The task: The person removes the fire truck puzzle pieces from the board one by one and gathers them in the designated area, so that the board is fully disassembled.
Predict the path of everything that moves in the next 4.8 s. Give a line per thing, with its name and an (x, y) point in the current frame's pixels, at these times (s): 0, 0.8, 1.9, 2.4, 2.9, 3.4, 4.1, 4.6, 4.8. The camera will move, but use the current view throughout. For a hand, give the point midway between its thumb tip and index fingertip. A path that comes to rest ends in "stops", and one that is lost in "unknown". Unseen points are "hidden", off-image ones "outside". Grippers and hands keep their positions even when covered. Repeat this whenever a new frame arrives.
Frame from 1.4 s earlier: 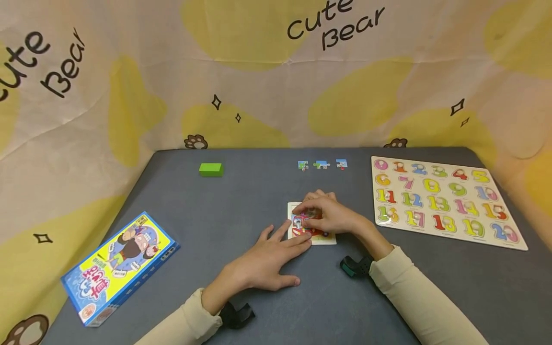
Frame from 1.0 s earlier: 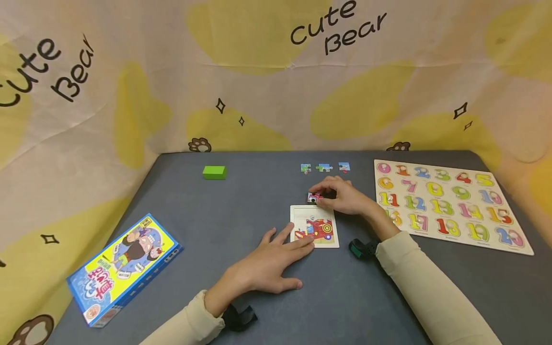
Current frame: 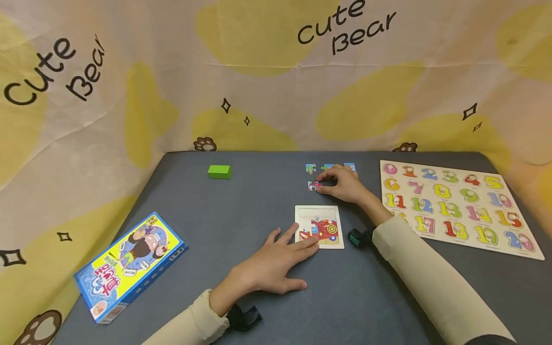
right hand: (315, 186) (312, 181) (318, 216) (317, 216) (315, 221) stops

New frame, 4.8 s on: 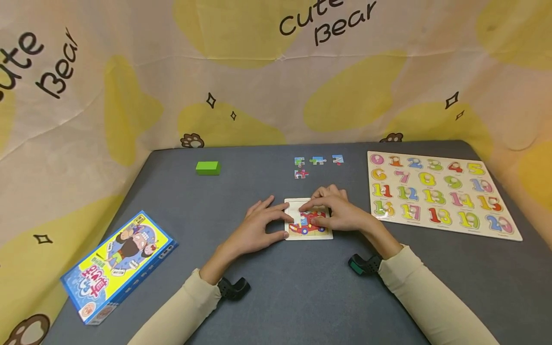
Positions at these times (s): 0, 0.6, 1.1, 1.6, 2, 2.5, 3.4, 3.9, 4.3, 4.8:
red and blue puzzle piece: (307, 220) (307, 220) (307, 220) (307, 220) (307, 220) (307, 220) (307, 220) (307, 219) (307, 219) (309, 209)

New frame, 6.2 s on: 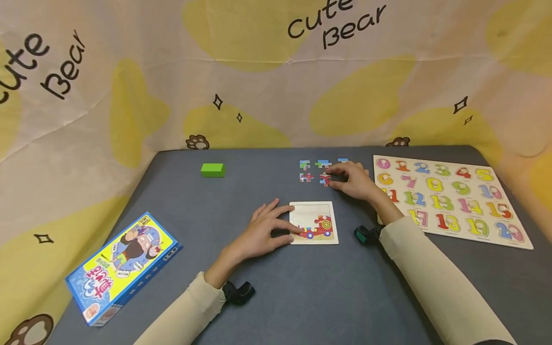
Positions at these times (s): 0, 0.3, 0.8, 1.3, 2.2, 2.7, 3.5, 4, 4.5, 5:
red puzzle piece with yellow hose reel: (325, 223) (325, 223) (325, 223) (325, 223) (325, 223) (325, 222) (325, 223) (325, 223) (325, 220) (336, 200)
right hand: (325, 178) (328, 178) (327, 177) (328, 184) (320, 221) (320, 224) (321, 224) (320, 224) (321, 221) (332, 202)

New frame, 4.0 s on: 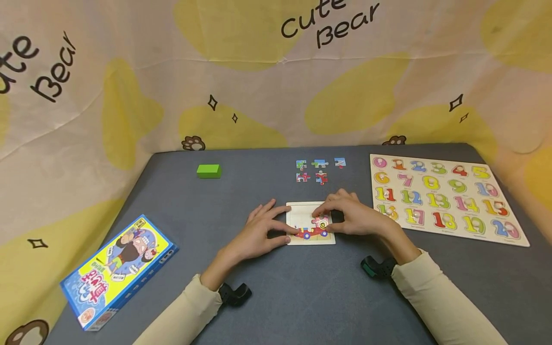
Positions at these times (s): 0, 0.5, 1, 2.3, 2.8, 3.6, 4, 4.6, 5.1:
red puzzle piece with yellow hose reel: (322, 223) (321, 220) (332, 200) (341, 183) (341, 179) stops
right hand: (316, 225) (317, 221) (328, 202) (340, 185) (340, 180) (333, 180) (308, 211) (297, 229) (297, 230)

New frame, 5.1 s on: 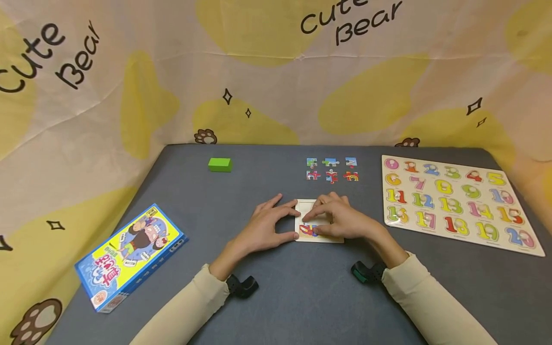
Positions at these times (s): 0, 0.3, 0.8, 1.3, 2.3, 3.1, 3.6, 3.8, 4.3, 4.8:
puzzle corner piece with red truck front: (306, 231) (306, 231) (306, 230) (306, 229) (305, 228) (308, 221) (318, 196) (315, 191) stops
right hand: (307, 227) (307, 227) (307, 227) (307, 227) (304, 230) (307, 224) (316, 199) (314, 193) stops

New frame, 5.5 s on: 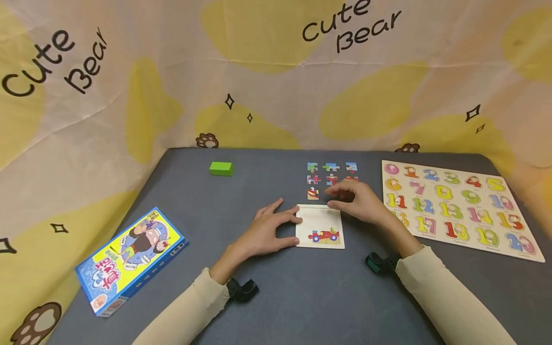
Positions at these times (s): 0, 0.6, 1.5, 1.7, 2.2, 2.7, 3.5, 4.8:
red puzzle piece with blue wheel: (319, 238) (319, 238) (320, 239) (320, 239) (320, 239) (320, 238) (326, 227) (334, 196)
right hand: (324, 201) (321, 229) (320, 236) (319, 236) (317, 238) (315, 240) (322, 228) (330, 197)

